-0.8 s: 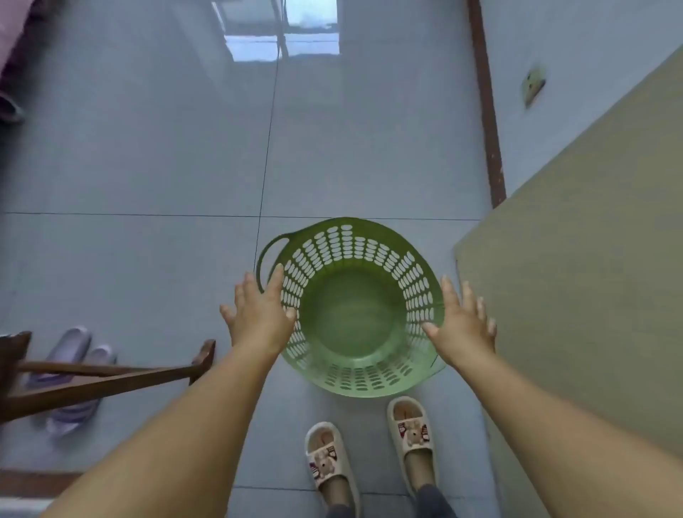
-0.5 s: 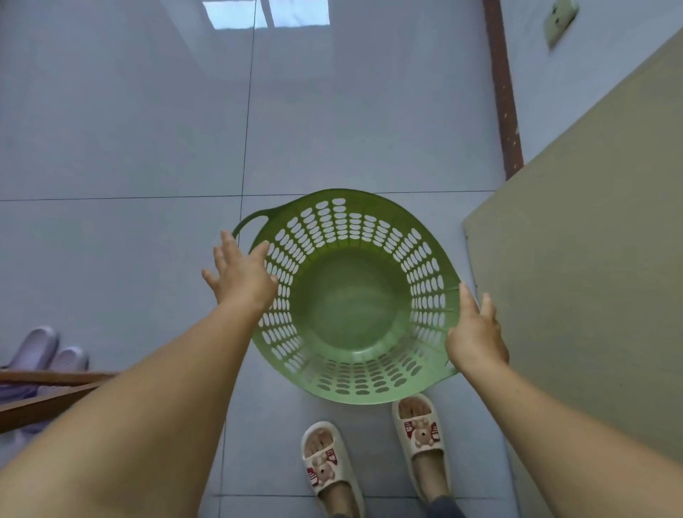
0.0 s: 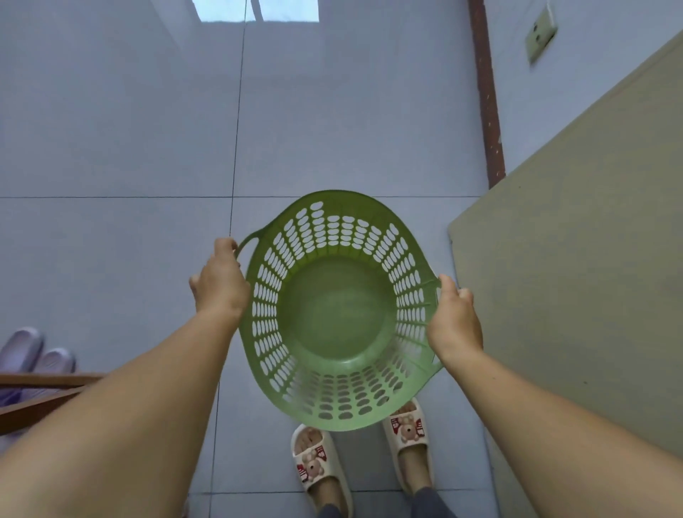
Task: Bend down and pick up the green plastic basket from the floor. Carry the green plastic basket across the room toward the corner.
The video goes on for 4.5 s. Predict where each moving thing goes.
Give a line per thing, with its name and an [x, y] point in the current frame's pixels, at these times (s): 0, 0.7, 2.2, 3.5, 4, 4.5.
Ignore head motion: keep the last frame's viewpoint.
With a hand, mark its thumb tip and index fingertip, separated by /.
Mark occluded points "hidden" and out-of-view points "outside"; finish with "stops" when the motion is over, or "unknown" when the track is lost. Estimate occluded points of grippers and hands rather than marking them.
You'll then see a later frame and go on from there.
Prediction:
green plastic basket: [337, 309] [98, 52] outside outside outside outside
left hand: [230, 271]/[232, 246] outside outside outside outside outside
right hand: [447, 310]/[442, 278] outside outside outside outside outside

